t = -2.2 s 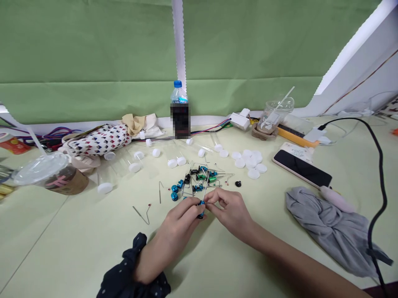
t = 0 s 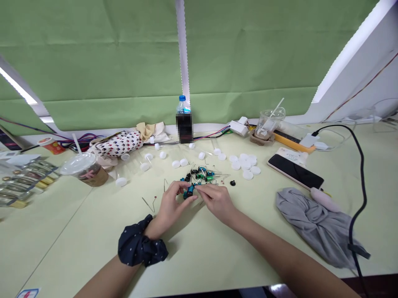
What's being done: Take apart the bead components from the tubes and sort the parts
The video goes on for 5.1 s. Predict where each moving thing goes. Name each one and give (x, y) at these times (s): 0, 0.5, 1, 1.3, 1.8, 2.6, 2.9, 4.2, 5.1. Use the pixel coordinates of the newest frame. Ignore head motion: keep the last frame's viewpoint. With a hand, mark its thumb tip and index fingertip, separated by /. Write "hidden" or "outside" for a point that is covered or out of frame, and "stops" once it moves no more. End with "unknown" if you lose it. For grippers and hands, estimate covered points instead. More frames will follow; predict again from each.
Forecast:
blue metallic bead component: (190, 190) (191, 193) (190, 197) (190, 199) (191, 198) (188, 203) stops
blue metallic bead component: hidden hidden hidden hidden hidden (178, 183) (185, 186) stops
left hand: (194, 196)/(189, 187) (193, 197)/(190, 187) (193, 199)/(193, 191) (194, 202)/(193, 192) (194, 201)/(193, 190) (182, 186)/(181, 179) (186, 189)/(189, 181) (192, 192)/(192, 184) (189, 190)/(184, 185)
right hand: (201, 190)/(194, 189) (198, 191)/(196, 192) (197, 194)/(195, 196) (198, 195)/(201, 198) (197, 196)/(196, 193) (205, 187)/(202, 184) (210, 184)/(208, 182) (204, 184)/(197, 181) (218, 166)/(214, 165)

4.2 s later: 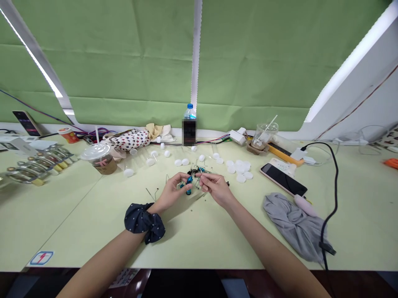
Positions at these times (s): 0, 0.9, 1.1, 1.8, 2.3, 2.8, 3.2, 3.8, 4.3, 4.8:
left hand: (191, 184)/(192, 178) (189, 182)/(185, 179) (188, 182)/(185, 178) (187, 183)/(184, 177) (189, 186)/(184, 181) (191, 187)/(190, 182) (192, 186)/(190, 183) (192, 185)/(190, 181) (191, 185)/(191, 181) (182, 175)/(184, 173)
right hand: (202, 177)/(196, 176) (216, 165)/(212, 164) (258, 153)/(255, 152) (195, 180)/(193, 182) (192, 182)/(191, 184) (196, 184)/(193, 189) (195, 183)/(196, 186) (195, 182)/(192, 183) (194, 182)/(199, 183) (197, 183)/(196, 185)

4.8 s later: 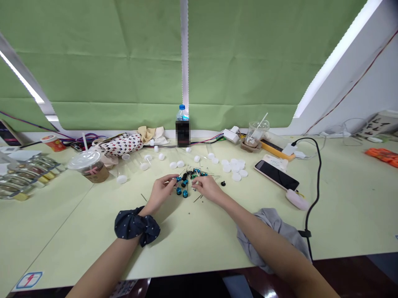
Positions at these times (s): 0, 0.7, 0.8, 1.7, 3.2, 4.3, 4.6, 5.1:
black bead component: (185, 176) (185, 176) (185, 176) (184, 173) (192, 172) (191, 174) (190, 183) (190, 183)
left hand: (177, 179)/(180, 177) (174, 180)/(174, 177) (175, 182)/(175, 179) (185, 176)/(185, 175) (194, 176)/(195, 168) (193, 182)/(198, 173) (190, 188)/(195, 177) (190, 187)/(195, 178)
right hand: (194, 186)/(192, 187) (196, 185)/(195, 183) (196, 185)/(196, 183) (202, 178)/(195, 181) (197, 175)/(196, 177) (198, 179)/(200, 183) (196, 184)/(199, 190) (195, 185)/(198, 189)

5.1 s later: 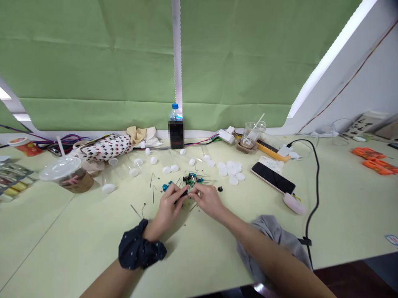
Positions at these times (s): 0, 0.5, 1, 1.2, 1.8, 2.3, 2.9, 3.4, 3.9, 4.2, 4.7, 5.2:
black bead component: (185, 193) (182, 190) (181, 192) (183, 192) (182, 190) (184, 189) (169, 194) (178, 188) (177, 195) stops
left hand: (185, 198)/(191, 188) (181, 199)/(186, 186) (179, 199)/(185, 186) (181, 200)/(186, 186) (179, 200)/(184, 185) (184, 195)/(188, 184) (173, 196)/(178, 186) (180, 193)/(183, 186) (179, 200)/(183, 190) stops
right hand: (191, 195)/(194, 199) (190, 195)/(187, 197) (190, 199)/(191, 203) (191, 199)/(190, 203) (189, 196)/(189, 198) (192, 193)/(192, 196) (181, 194)/(182, 195) (185, 190)/(188, 191) (186, 196)/(187, 199) (184, 198)/(189, 199) (184, 199)/(187, 199) (183, 198)/(184, 198)

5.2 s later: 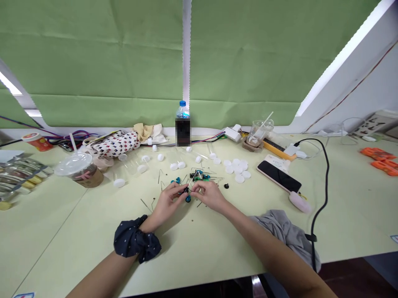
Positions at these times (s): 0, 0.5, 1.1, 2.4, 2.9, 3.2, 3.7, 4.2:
black bead component: (186, 190) (175, 185) (163, 184) hidden hidden hidden (162, 191) (162, 191)
green metallic bead component: hidden hidden (203, 181) (185, 190) (186, 188) (186, 188) (188, 191) (189, 190)
left hand: (187, 194)/(191, 185) (176, 185)/(178, 176) (169, 183)/(169, 181) (188, 197)/(186, 188) (185, 191)/(189, 183) (185, 190)/(190, 183) (185, 194)/(192, 185) (187, 194)/(193, 186)
right hand: (192, 193)/(192, 193) (201, 187)/(197, 184) (206, 185)/(202, 181) (191, 190)/(189, 191) (193, 188)/(189, 189) (193, 188)/(189, 189) (191, 192)/(193, 195) (193, 190)/(197, 194)

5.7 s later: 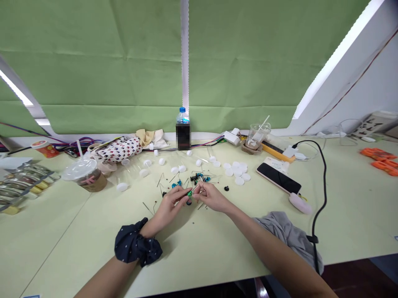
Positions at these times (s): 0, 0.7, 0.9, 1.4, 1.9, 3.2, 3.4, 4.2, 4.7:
green metallic bead component: (190, 194) (190, 195) (187, 194) (186, 192) (188, 193) (183, 192) (183, 192) (168, 188) (164, 188)
green metallic bead component: (197, 182) (197, 182) (197, 182) (197, 182) (197, 182) (197, 182) (197, 182) (196, 184) (186, 192)
left hand: (187, 198)/(194, 189) (188, 198)/(195, 191) (186, 196)/(191, 191) (187, 192)/(192, 189) (189, 194)/(193, 190) (182, 194)/(186, 187) (180, 195)/(189, 187) (170, 186)/(173, 181) (187, 193)/(189, 190)
right hand: (192, 195)/(196, 196) (192, 199)/(199, 197) (192, 198)/(200, 195) (192, 196)/(192, 201) (192, 195)/(192, 202) (196, 192)/(196, 195) (197, 192)/(192, 189) (202, 185)/(199, 183) (193, 188)/(192, 180)

